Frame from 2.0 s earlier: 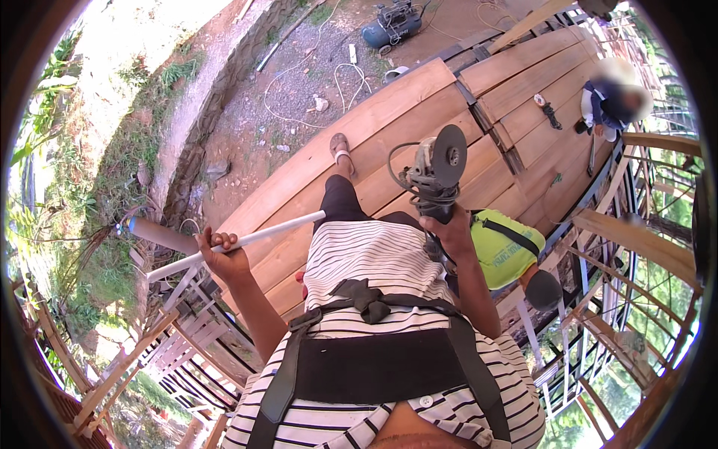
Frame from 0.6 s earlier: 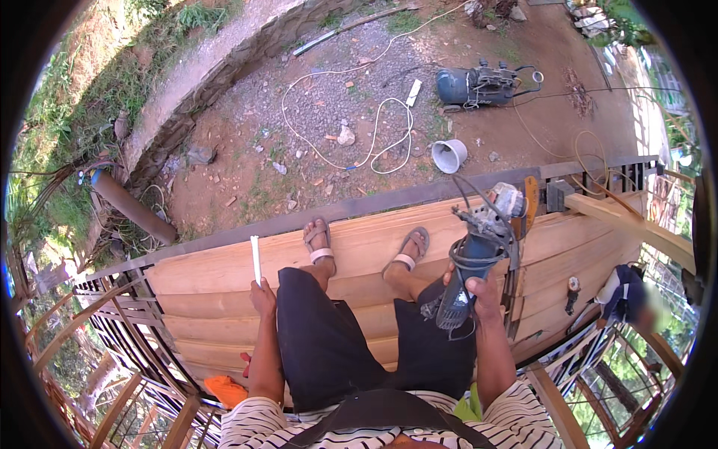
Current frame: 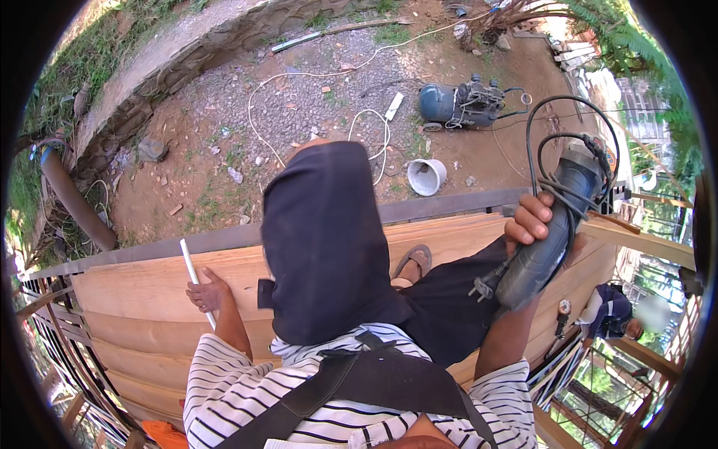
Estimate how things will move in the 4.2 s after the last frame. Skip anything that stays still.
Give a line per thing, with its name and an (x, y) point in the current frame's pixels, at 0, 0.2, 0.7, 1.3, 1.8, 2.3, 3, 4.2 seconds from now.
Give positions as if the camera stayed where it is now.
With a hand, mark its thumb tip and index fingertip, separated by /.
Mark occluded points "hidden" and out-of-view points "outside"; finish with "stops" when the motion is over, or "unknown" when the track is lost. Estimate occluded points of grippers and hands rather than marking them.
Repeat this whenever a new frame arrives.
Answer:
blue-grey corded angle grinder: (558, 219) (574, 255) (469, 419) (509, 400) (532, 316) (535, 228) outside outside
white plastic pipe: (199, 285) (193, 284) (197, 281) (200, 302) (213, 278) (215, 267) hidden outside
left hand: (204, 267)/(187, 283) (200, 268)/(183, 284) (209, 264)/(188, 278) (206, 270)/(186, 279) (221, 257)/(212, 253) (232, 245)/(224, 251) (233, 235)/(227, 241) outside
right hand: (585, 243)/(549, 197) (587, 292)/(564, 230) (447, 441)/(477, 401) (491, 430)/(535, 370) (520, 357)/(535, 286) (523, 278)/(530, 209) (328, 23)/(338, 5) outside

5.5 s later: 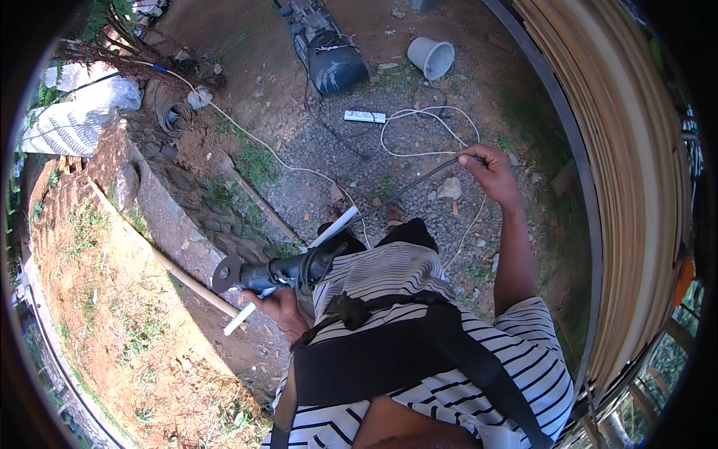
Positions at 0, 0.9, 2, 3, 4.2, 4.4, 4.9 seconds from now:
blue-grey corded angle grinder: (273, 275) (228, 259) (272, 209) (279, 204) (276, 206) (281, 201) (287, 197)
white plastic pipe: (289, 272) (246, 240) (292, 197) (302, 196) (300, 197) (303, 194) (295, 198)
left hand: (240, 292)/(251, 270) (206, 276)/(214, 248) (264, 213)/(267, 200) (275, 208)/(275, 193) (270, 208)/(271, 193) (275, 204)/(277, 189) (278, 197)/(278, 188)
right hand: (462, 159)/(458, 157) (436, 172)/(436, 169) (373, 104)/(372, 100) (371, 120)/(376, 120) (368, 120)/(374, 118) (377, 124)/(378, 122) (374, 121)/(376, 117)

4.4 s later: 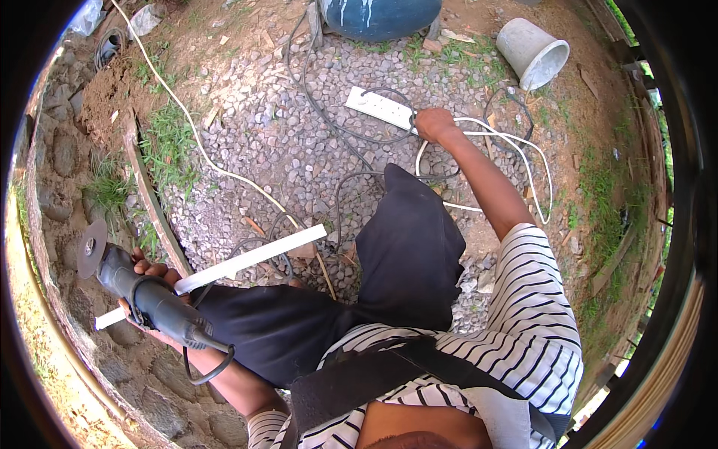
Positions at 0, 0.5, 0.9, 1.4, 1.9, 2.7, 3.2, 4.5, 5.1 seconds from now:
blue-grey corded angle grinder: (144, 294) (167, 274) (151, 262) (139, 258) hidden hidden hidden outside outside
white plastic pipe: (209, 275) (183, 287) (157, 288) (143, 296) hidden hidden hidden outside (125, 401)
left hand: (123, 306)/(139, 248) (138, 275)/(151, 241) (139, 264)/(158, 234) (138, 267)/(160, 250) unknown
right hand: (424, 125)/(426, 124) (417, 119)/(422, 112) (199, 257)/(195, 233) (174, 312)/(173, 273) unknown

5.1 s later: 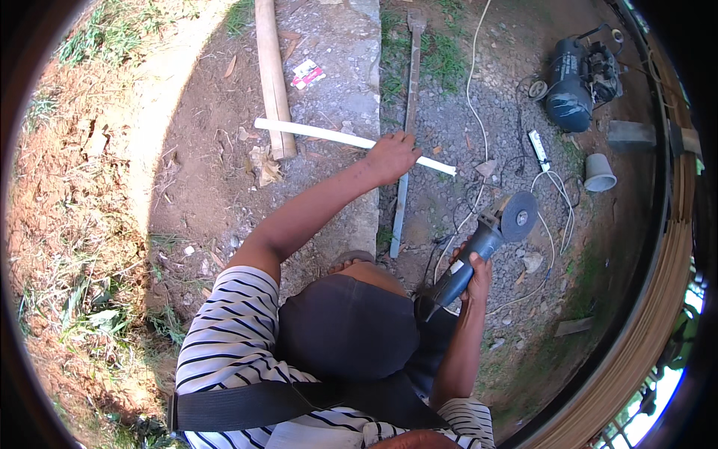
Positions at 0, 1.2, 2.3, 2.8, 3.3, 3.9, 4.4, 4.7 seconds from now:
blue-grey corded angle grinder: (477, 249) (463, 248) (473, 241) (469, 252) (457, 252) (455, 240) (467, 240) (477, 244)
white plastic pipe: (359, 141) (360, 167) stops
left hand: (407, 159)/(415, 148) (347, 171)/(345, 163) (348, 176)/(347, 167) (348, 175)/(347, 166) (347, 176)/(345, 165) (393, 220)/(383, 191) (441, 289)/(446, 272) (440, 277)/(437, 252)
right hand: (472, 253)/(470, 239) (492, 239)/(463, 230) (499, 239)/(468, 229) (493, 245)/(465, 239) (479, 243)/(454, 240) (483, 236)/(448, 227) (493, 242)/(462, 231) (485, 238)/(480, 224)

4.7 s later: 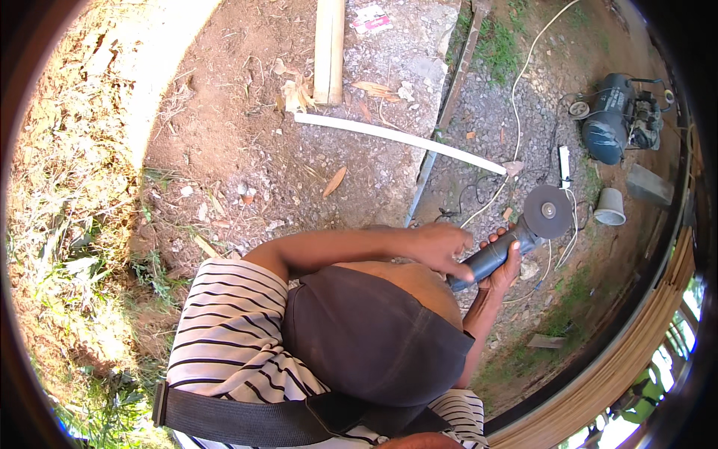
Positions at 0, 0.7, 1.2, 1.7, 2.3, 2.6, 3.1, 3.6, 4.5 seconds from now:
blue-grey corded angle grinder: (507, 247) (492, 253) (484, 246) (469, 238) (466, 223) (466, 222) (467, 219) (466, 217) (463, 214)
white plastic pipe: (404, 137) (342, 113) (352, 126) (349, 135) (346, 135) stops
left hand: (465, 273)/(465, 245) (330, 107)/(326, 101) (371, 148)/(363, 129) (381, 148)/(392, 134) stops
right hand: (516, 243)/(510, 225) (497, 244)/(494, 236) (476, 240)/(479, 234) (457, 237)/(467, 227) (451, 220)/(460, 212) (451, 221)/(460, 212) (452, 218)/(461, 210) (451, 216)/(461, 206) (449, 210)/(460, 201)

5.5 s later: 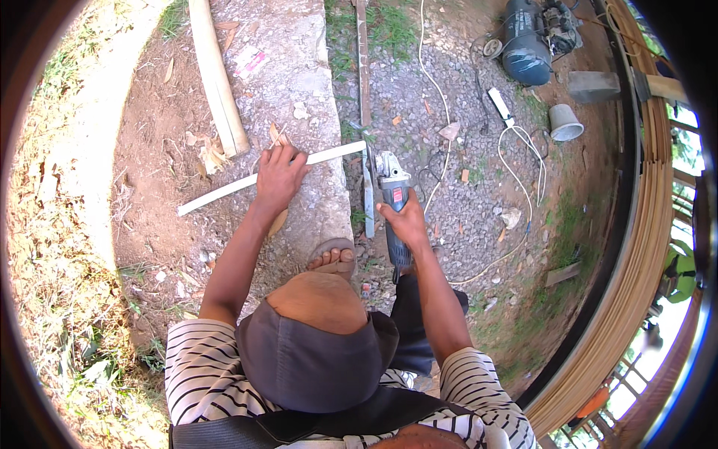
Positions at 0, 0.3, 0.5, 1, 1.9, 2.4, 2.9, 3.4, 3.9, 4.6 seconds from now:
blue-grey corded angle grinder: (396, 202) (398, 200) (399, 199) (401, 194) (398, 194) (398, 191) (434, 205) (441, 210) (437, 199) (427, 197)
white plastic pipe: (271, 173) (271, 172) (270, 172) (269, 172) (271, 171) (270, 174) (254, 99) (304, 158) (297, 154) (295, 159)
left hand: (309, 167)/(303, 158) (309, 165)/(305, 154) (310, 163)/(306, 152) (309, 164)/(304, 155) (309, 166)/(304, 154) (309, 162)/(308, 149) (192, 71)/(204, 62) (251, 190)/(262, 196) (283, 169)/(281, 153) (283, 169)/(284, 150)
right hand: (379, 206)/(402, 193) (382, 203)/(401, 191) (384, 202)/(400, 188) (385, 198)/(399, 186) (383, 198)/(397, 186) (383, 195)/(402, 182) (421, 205)/(425, 201) (433, 209)/(431, 207) (428, 199)/(430, 195) (417, 201)/(421, 192)

